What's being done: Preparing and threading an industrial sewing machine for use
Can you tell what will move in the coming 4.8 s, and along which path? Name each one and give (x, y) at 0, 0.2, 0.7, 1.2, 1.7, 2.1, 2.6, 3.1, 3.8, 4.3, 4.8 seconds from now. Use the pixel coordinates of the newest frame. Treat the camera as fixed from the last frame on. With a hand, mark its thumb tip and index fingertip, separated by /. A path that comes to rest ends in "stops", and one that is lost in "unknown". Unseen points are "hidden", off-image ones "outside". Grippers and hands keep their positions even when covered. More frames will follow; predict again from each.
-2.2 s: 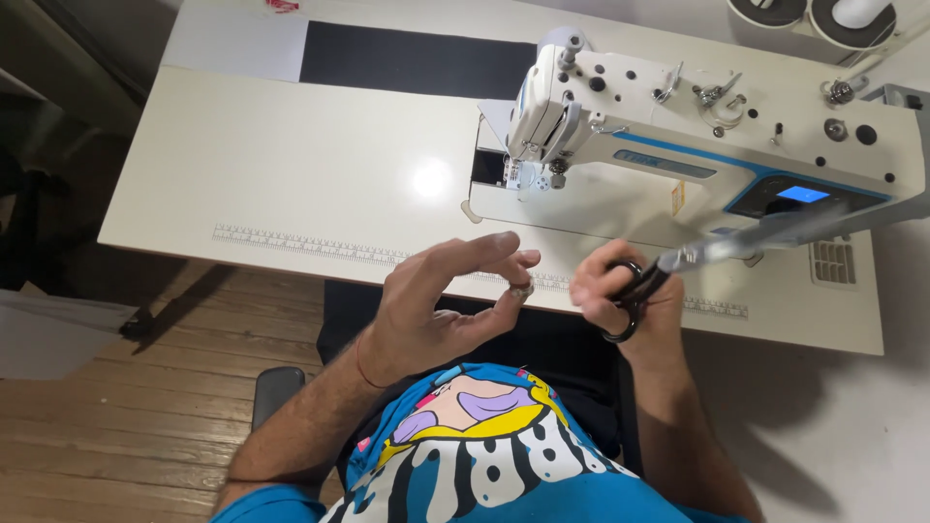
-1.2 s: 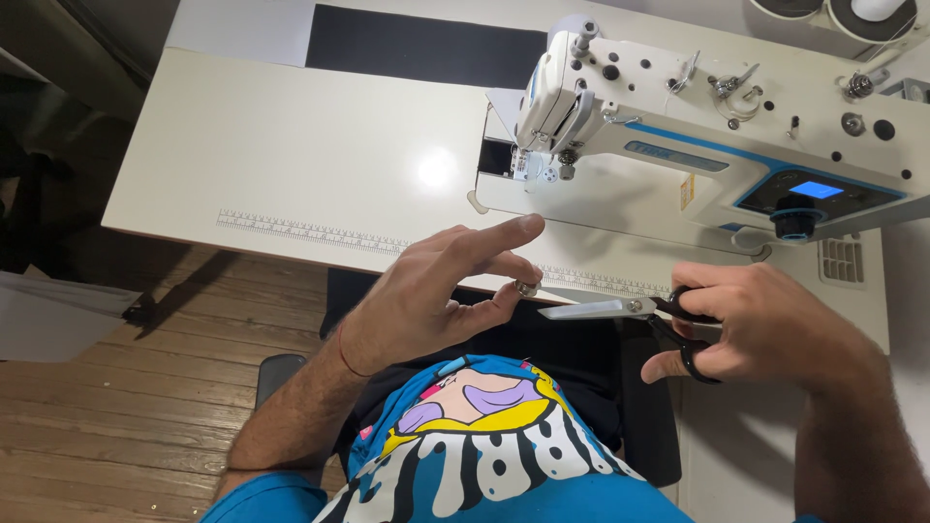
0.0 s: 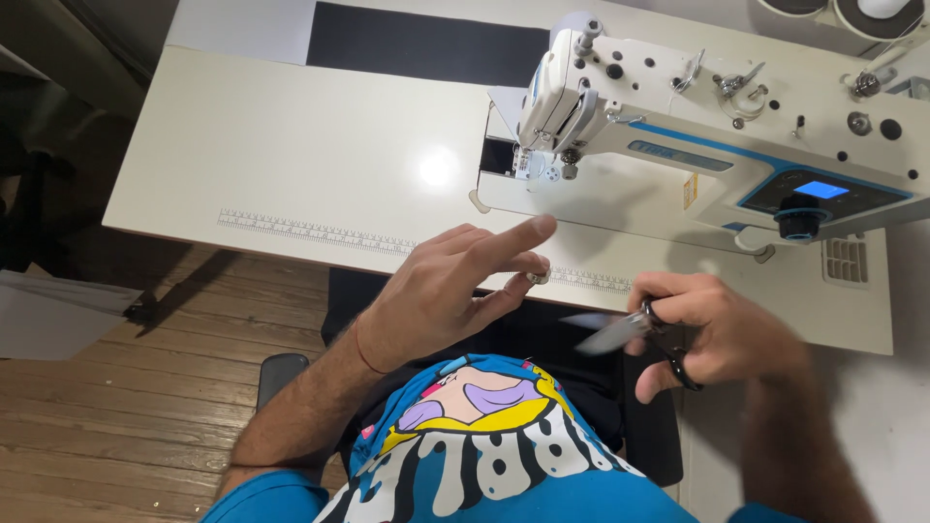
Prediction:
black-handled metal scissors: (635, 325) (687, 276) (665, 271) (669, 336) (624, 365) (656, 362) (672, 349) (660, 326) (651, 233) (643, 223) (635, 271)
small metal bobbin: (538, 276) (551, 280) (551, 285) (560, 287) (554, 292) (553, 299) (540, 315) (547, 290) (549, 276) (550, 266) (542, 288)
left hand: (534, 281)/(538, 224) (547, 290)/(543, 226) (541, 291)/(539, 232) (532, 288)/(536, 264) (530, 297)/(550, 269) (539, 306)/(550, 217) (522, 272)/(542, 212) (541, 297)/(555, 223) (534, 288)/(565, 269) (530, 274)/(556, 239) (531, 294)/(537, 235)
right hand: (641, 399)/(649, 356) (580, 316)/(584, 266) (555, 294)/(558, 266) (558, 282)/(571, 278) (559, 280)/(565, 286) (559, 291)/(566, 296) (541, 317)/(553, 310) (545, 287)/(559, 285) (548, 282)/(553, 279) (551, 269)/(557, 279) (573, 302)/(581, 282)

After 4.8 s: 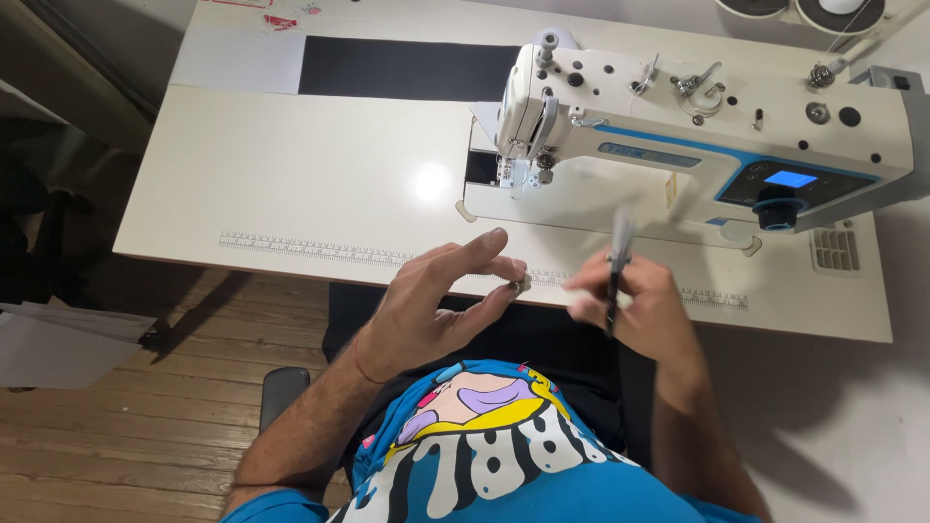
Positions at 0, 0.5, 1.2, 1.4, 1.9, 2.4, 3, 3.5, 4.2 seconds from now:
black-handled metal scissors: (618, 269) (620, 359) (613, 354) (618, 355) (607, 352) (605, 341) (600, 348) stops
small metal bobbin: (520, 285) (515, 329) (512, 339) (511, 328) (511, 322) (510, 321) (511, 324) (507, 318) (517, 322)
left hand: (512, 292)/(509, 234) (496, 332)/(490, 275) (503, 342)/(501, 284) (499, 333)/(495, 272) (501, 327)/(499, 282) (502, 323)/(489, 276) (504, 327)/(494, 284) (511, 316)/(490, 280) (508, 313)/(504, 277)
right hand: (560, 302)/(568, 283) (619, 443)/(655, 396) (610, 440)/(640, 398) (614, 442)/(646, 401) (601, 436)/(628, 403) (604, 416)/(649, 404) (603, 424)/(642, 411) (601, 407)/(658, 390) (601, 414)/(656, 392)

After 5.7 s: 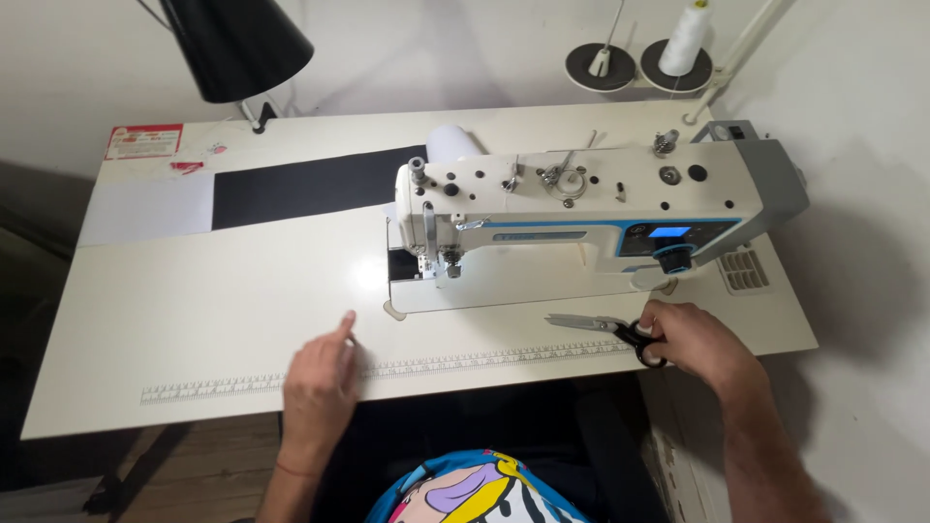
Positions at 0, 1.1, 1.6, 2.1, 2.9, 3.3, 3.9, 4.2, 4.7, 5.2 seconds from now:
left hand: (358, 349)/(352, 318) (391, 340)/(390, 319) (428, 284)/(421, 281) (424, 269)/(410, 278) (434, 261)/(409, 261) (393, 271)/(370, 266) (420, 269)/(401, 260) (391, 290)/(383, 278) (424, 281)/(393, 272) (410, 273)/(400, 267)
right hand: (654, 356)/(647, 333) (513, 209)/(512, 215) (504, 199)/(504, 204) stops

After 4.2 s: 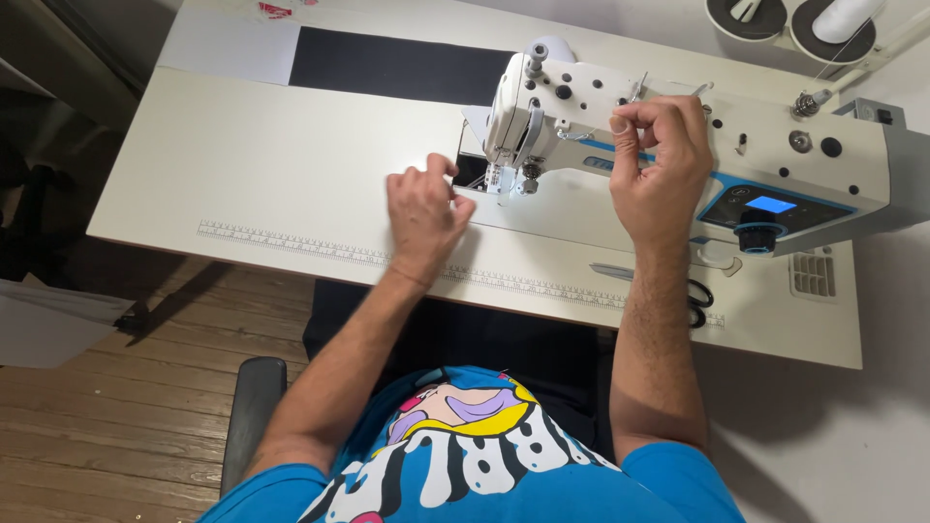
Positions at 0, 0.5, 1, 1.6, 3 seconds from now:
left hand: (455, 190)/(452, 175) (491, 190)/(463, 172) (476, 181)/(470, 170) (382, 174)/(384, 162) (654, 69)/(692, 56)
right hand: (621, 112)/(618, 119) (622, 107)/(620, 116) (620, 107)/(619, 112) (620, 103)/(620, 110) (612, 164)/(614, 169)

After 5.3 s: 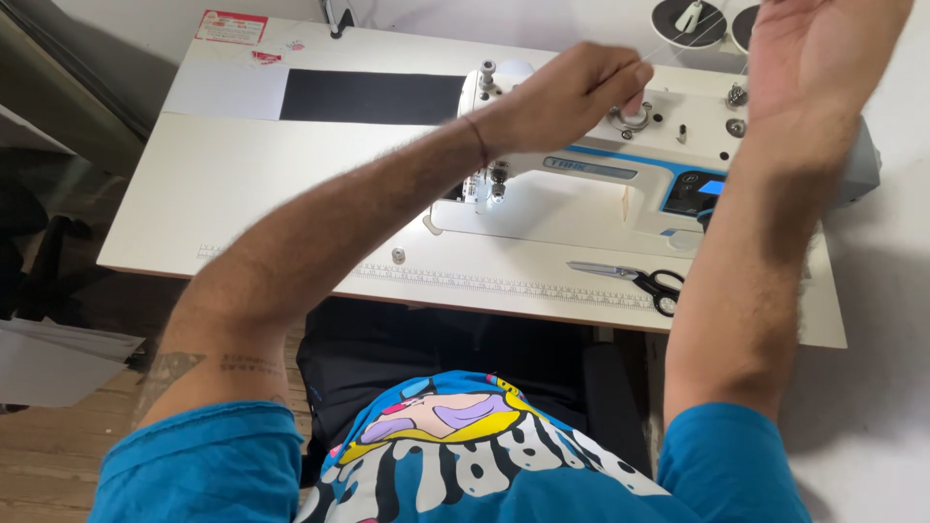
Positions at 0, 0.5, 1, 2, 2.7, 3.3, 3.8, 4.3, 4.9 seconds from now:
small metal bobbin: (398, 256) (398, 256) (398, 256) (398, 256) (398, 256) (398, 256) (398, 256) (411, 262) (531, 240)
white sewing thread: (695, 44) hidden hidden (577, 174) (672, 133) (668, 154) (688, 180) (680, 174) (671, 197)

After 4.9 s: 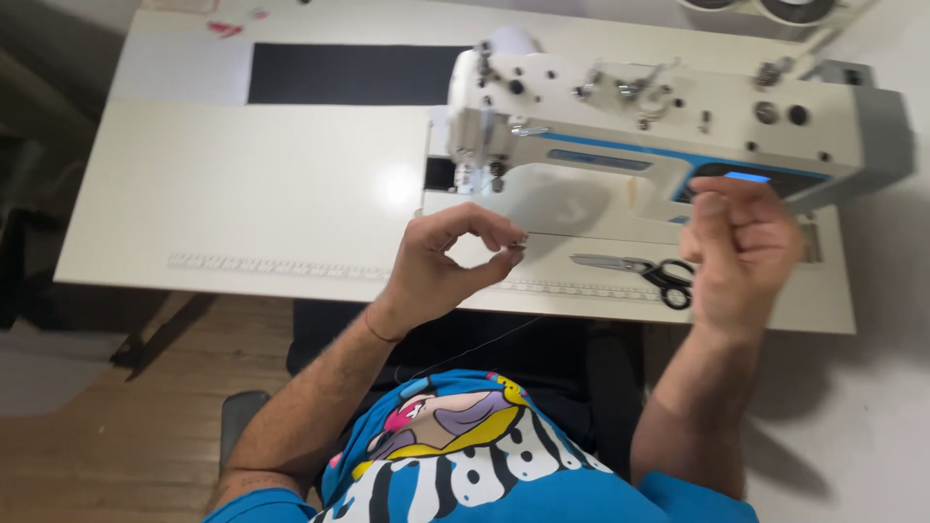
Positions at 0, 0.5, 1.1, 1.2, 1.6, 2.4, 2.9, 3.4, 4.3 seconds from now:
small metal bobbin: (516, 245) (604, 269) (493, 443) (498, 465) (464, 442) (487, 426) (407, 473) outside (404, 504)
white sewing thread: (670, 188) (662, 212) (522, 344) (489, 348) (463, 368) (463, 368) (398, 424) (414, 401) (438, 408)
left hand: (518, 258)/(511, 242) (615, 291)/(612, 259) (502, 459)/(501, 443) (502, 477)/(495, 467) (475, 456)/(471, 430) (444, 516)/(425, 483) outside outside (317, 520)/(318, 510)
right hand: (707, 193)/(700, 192) (719, 277)/(699, 266) (618, 301)/(612, 289) (586, 313)/(584, 300) (515, 428)/(515, 409) (482, 436)/(480, 419) (406, 495)/(405, 463) outside/(363, 514) outside/(400, 491)

